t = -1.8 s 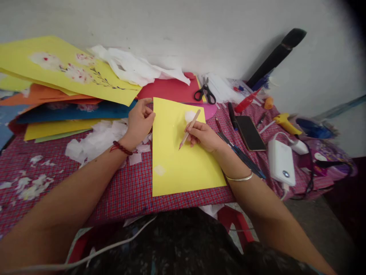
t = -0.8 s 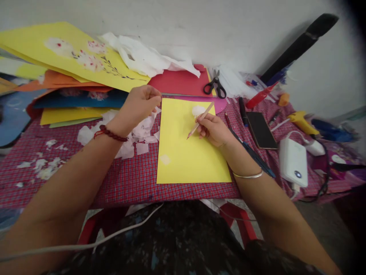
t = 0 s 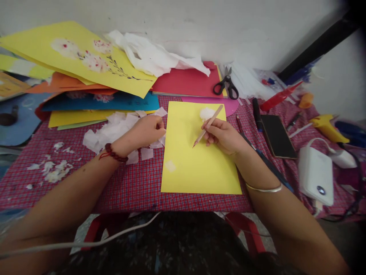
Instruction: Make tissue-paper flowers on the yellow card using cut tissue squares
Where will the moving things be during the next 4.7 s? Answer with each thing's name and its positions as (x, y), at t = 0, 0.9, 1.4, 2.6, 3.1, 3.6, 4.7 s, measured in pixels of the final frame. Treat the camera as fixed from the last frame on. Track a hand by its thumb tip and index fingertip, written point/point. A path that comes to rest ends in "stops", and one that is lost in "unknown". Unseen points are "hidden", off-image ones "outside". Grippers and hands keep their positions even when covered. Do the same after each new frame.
wooden pencil: (208, 125) (206, 127) (207, 126) (206, 127) (202, 130) (190, 147) (206, 133)
small white tissue square: (170, 166) (170, 166) (170, 166) (170, 168) (173, 149) (179, 155) (177, 149)
left hand: (161, 131)/(160, 133) (164, 137)/(162, 143) (155, 139)/(158, 133) (169, 163)/(166, 165) (174, 148)/(176, 138) (177, 154)/(185, 139) (175, 149)/(171, 152)
right hand: (202, 127)/(203, 129) (200, 128)/(202, 130) (199, 127)/(202, 130) (198, 127)/(201, 130) (195, 134)/(194, 135) (178, 154)/(183, 154) (193, 133)/(195, 137)

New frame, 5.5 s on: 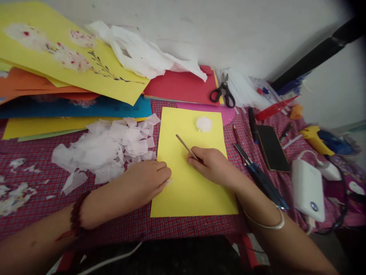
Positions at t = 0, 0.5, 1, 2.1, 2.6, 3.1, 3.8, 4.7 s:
wooden pencil: (189, 150) (188, 156) (222, 129) (228, 139) (232, 134) (233, 140) (232, 150) (220, 158)
left hand: (166, 177)/(162, 183) (166, 175)/(163, 180) (166, 180)/(171, 178) (173, 193)/(176, 188) (176, 193)/(177, 189) (181, 215)/(183, 206) (184, 200)/(186, 196) (184, 202)/(187, 198)
right hand: (189, 158)/(196, 163) (188, 162)/(198, 167) (212, 125)/(213, 135) (214, 132)/(211, 142) (225, 130)/(217, 139) (231, 136)/(218, 144) (220, 147)/(212, 152) (207, 159)/(207, 170)

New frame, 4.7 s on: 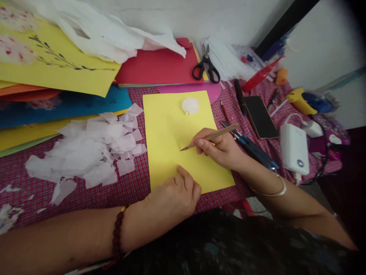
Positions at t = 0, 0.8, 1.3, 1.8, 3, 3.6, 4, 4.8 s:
wooden pencil: (209, 137) (220, 126) (231, 114) (235, 111) (226, 120) (222, 122) (225, 124) (205, 142)
right hand: (196, 142)/(198, 153) (205, 127)/(201, 135) (242, 103)/(225, 116) (243, 100)/(227, 113) (222, 116)/(214, 126) (219, 117)/(209, 123) (221, 118)/(213, 132) (202, 138)/(198, 149)

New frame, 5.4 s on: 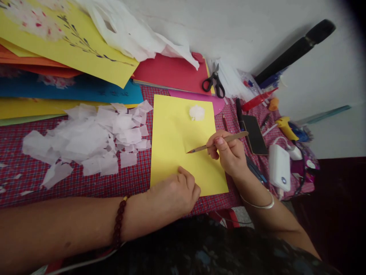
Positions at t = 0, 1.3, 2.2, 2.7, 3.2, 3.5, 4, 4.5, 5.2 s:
wooden pencil: (217, 143) (222, 140) (215, 146) (236, 139) (211, 152) (207, 159) stops
small white tissue square: hidden hidden hidden (187, 149) (190, 158) (190, 155) (189, 153) (188, 153) (188, 156)
left hand: (185, 187)/(186, 183) (185, 187)/(187, 183) (185, 187)/(186, 184) (184, 151)/(183, 150) (188, 161)/(185, 160) (190, 157)/(184, 161) (189, 158)/(185, 159) (189, 161)/(186, 162) (189, 160)/(187, 156)
right hand: (216, 137)/(207, 147) (216, 136)/(207, 144) (210, 143)/(199, 144) (248, 127)/(224, 138) (198, 150)/(194, 152) (190, 156)/(194, 159) stops

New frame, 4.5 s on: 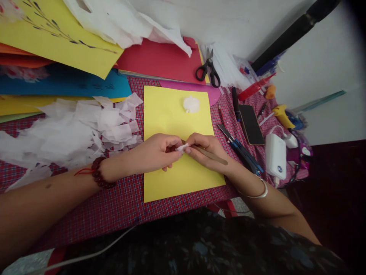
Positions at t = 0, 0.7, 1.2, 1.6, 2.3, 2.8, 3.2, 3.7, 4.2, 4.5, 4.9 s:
left hand: (183, 156)/(180, 157) (184, 155)/(182, 151) (184, 156)/(179, 153) (184, 153)/(179, 151) (179, 157)/(178, 154) (183, 155)/(179, 153) (183, 151)/(181, 152) (185, 151)/(180, 151) (185, 146)/(179, 145) (184, 147)/(178, 145) (185, 150)/(178, 150)
right hand: (184, 149)/(188, 152) (183, 149)/(188, 152) (181, 152)/(185, 154) (182, 153)/(185, 155) (183, 152)/(185, 155) (188, 143)/(190, 148) (182, 154)/(186, 154) (189, 142)/(190, 147) (184, 152)/(187, 153) stops

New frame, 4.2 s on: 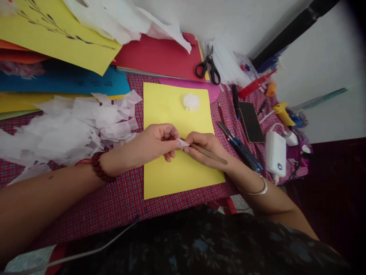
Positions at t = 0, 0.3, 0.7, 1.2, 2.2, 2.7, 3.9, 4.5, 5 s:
wooden pencil: (203, 150) (203, 150) (203, 150) (204, 141) (212, 116) (198, 104) (193, 110) (198, 107) (200, 100)
small white tissue square: (182, 144) (183, 144) (183, 145) (183, 147) (166, 91) (173, 99) (176, 108) (182, 101) (167, 93)
left hand: (184, 144)/(179, 143) (183, 144)/(177, 142) (185, 147)/(178, 147) (184, 148)/(177, 147) (165, 93)/(166, 80) (180, 102)/(182, 85) (179, 101)/(173, 95) (182, 102)/(175, 102) (165, 95)/(162, 98)
right hand: (183, 149)/(186, 150) (183, 149)/(187, 151) (183, 149)/(185, 151) (192, 141)/(189, 142) (199, 115)/(196, 114) (180, 102)/(183, 98) (182, 108)/(182, 112) (186, 104)/(186, 107) (190, 96)/(187, 94)

